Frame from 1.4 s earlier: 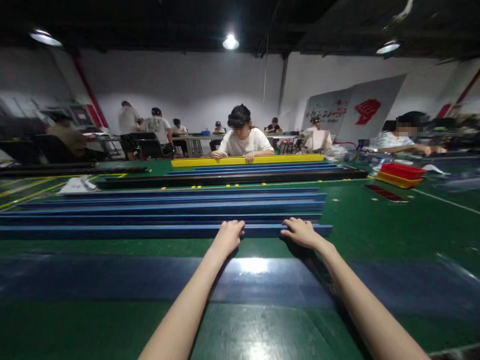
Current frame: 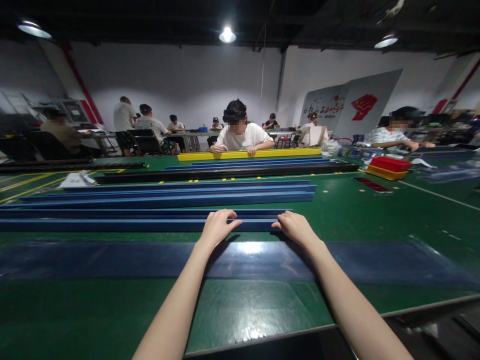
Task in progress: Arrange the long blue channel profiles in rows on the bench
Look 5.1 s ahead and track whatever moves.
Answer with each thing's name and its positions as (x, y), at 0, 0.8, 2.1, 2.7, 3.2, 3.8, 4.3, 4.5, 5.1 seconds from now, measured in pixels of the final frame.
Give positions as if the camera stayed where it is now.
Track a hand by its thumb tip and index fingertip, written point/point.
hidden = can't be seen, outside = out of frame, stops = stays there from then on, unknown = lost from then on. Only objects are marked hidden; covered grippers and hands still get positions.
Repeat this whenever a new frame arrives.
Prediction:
left hand: (241, 221)/(237, 219) (240, 226)/(233, 227) (239, 229)/(234, 229) (238, 230)/(233, 228) (238, 230)/(233, 227) (236, 229)/(236, 219) (241, 228)/(238, 235) (243, 231)/(238, 237) (246, 236)/(241, 242)

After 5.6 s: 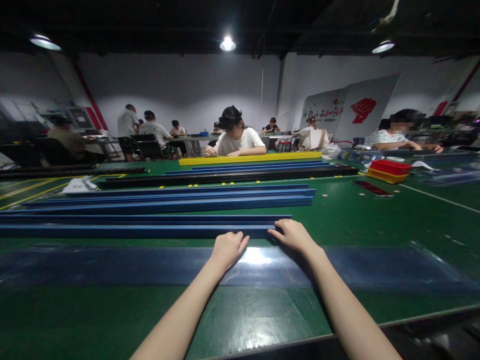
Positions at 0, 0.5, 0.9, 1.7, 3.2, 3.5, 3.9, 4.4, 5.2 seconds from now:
long clear plastic strip: (213, 265) (211, 265) (205, 260) (195, 242) (183, 227) (181, 225) (176, 224) (171, 224) (169, 225)
left hand: (247, 237)/(240, 242) (247, 234)/(239, 242) (242, 228)/(235, 237) (245, 231)/(247, 225) (242, 236)/(245, 217) (239, 233)/(245, 218) (240, 233)/(244, 221) stops
right hand: (269, 229)/(275, 233) (270, 230)/(275, 232) (259, 229)/(262, 229) (267, 218)/(272, 225) (296, 206)/(294, 209) (299, 206)/(297, 208) (275, 215)/(273, 205) (260, 231)/(259, 221) (272, 224)/(268, 222)

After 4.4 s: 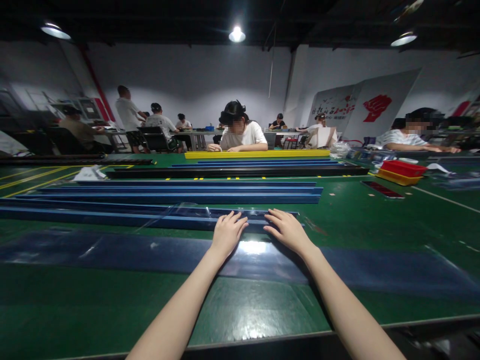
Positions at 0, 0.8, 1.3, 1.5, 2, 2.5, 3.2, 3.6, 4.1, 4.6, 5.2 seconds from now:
long clear plastic strip: (180, 215) (177, 215) (177, 214) (176, 215) (176, 216) (176, 217) (172, 216) (172, 215) stops
left hand: (246, 224)/(248, 220) (246, 224)/(248, 218) (248, 225)/(246, 220) (248, 225)/(246, 219) (249, 226)/(245, 222) (254, 231)/(254, 219) (242, 218)/(237, 225) (252, 226)/(252, 221) (253, 227)/(252, 225) (246, 221)/(240, 225) (256, 232)/(257, 226)
right hand: (265, 226)/(264, 217) (278, 221)/(273, 219) (274, 222)/(277, 211) (274, 232)/(277, 210) (277, 234)/(277, 213) (277, 236)/(274, 213) (285, 217)/(283, 218) (278, 222)/(272, 221) (282, 218)/(276, 218) (288, 218)/(284, 221) (273, 220)/(269, 221)

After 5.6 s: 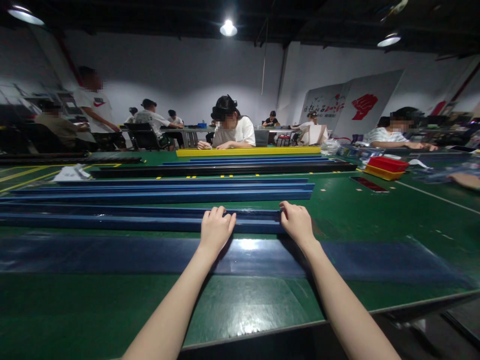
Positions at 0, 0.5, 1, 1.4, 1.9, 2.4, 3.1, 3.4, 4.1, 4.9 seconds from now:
long blue channel profile: (152, 220) (153, 220) (152, 219) (152, 219) (152, 219) (153, 219) (160, 219) (164, 220) stops
long clear plastic strip: (156, 214) (156, 214) (155, 213) (152, 214) (153, 214) (153, 214) (161, 214) (165, 215) stops
left hand: (235, 215)/(229, 222) (245, 223)/(244, 217) (248, 227)/(247, 223) (239, 219)/(233, 223) (250, 232)/(253, 222) (249, 231)/(252, 222) (271, 232)/(273, 222) (276, 233)/(281, 222) (269, 230)/(271, 220) (266, 228)/(267, 219)
right hand: (285, 212)/(279, 208) (267, 215)/(265, 215) (270, 212)/(268, 211) (280, 208)/(280, 215) (263, 218)/(262, 217) (273, 212)/(271, 213) (299, 204)/(295, 207) (300, 205)/(300, 216) (296, 207)/(293, 220) (291, 213)/(293, 221)

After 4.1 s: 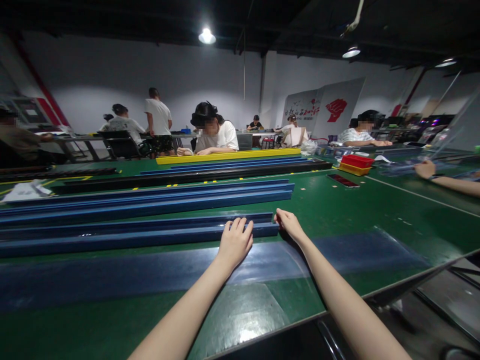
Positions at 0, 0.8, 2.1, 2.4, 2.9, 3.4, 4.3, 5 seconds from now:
right hand: (277, 209)/(275, 221) (272, 215)/(275, 223) (273, 217)/(275, 222) stops

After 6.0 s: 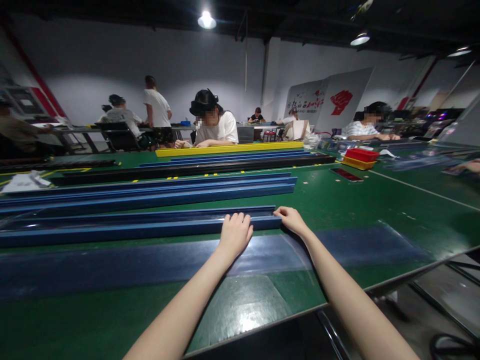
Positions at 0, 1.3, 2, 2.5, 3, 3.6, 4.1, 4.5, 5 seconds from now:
long blue channel profile: (141, 227) (139, 227) (134, 228) (130, 227) (129, 228) (128, 227) (131, 227) stops
long clear plastic strip: (141, 222) (139, 222) (134, 221) (129, 222) (129, 221) (128, 219) (131, 219) stops
left hand: (251, 226)/(248, 224) (250, 227)/(245, 223) (244, 225)/(242, 224) (233, 225)/(230, 222) (232, 220)/(229, 221) (230, 213)/(235, 212) (227, 220)/(235, 214) (238, 224)/(243, 214) (241, 225)/(244, 219)
right hand: (275, 213)/(275, 218) (281, 207)/(278, 211) (262, 223)/(265, 223) (253, 224)/(256, 222) (271, 210)/(276, 217) (281, 207)/(276, 205) (285, 209)/(277, 208) (286, 213)/(275, 212) (276, 206)/(276, 210)

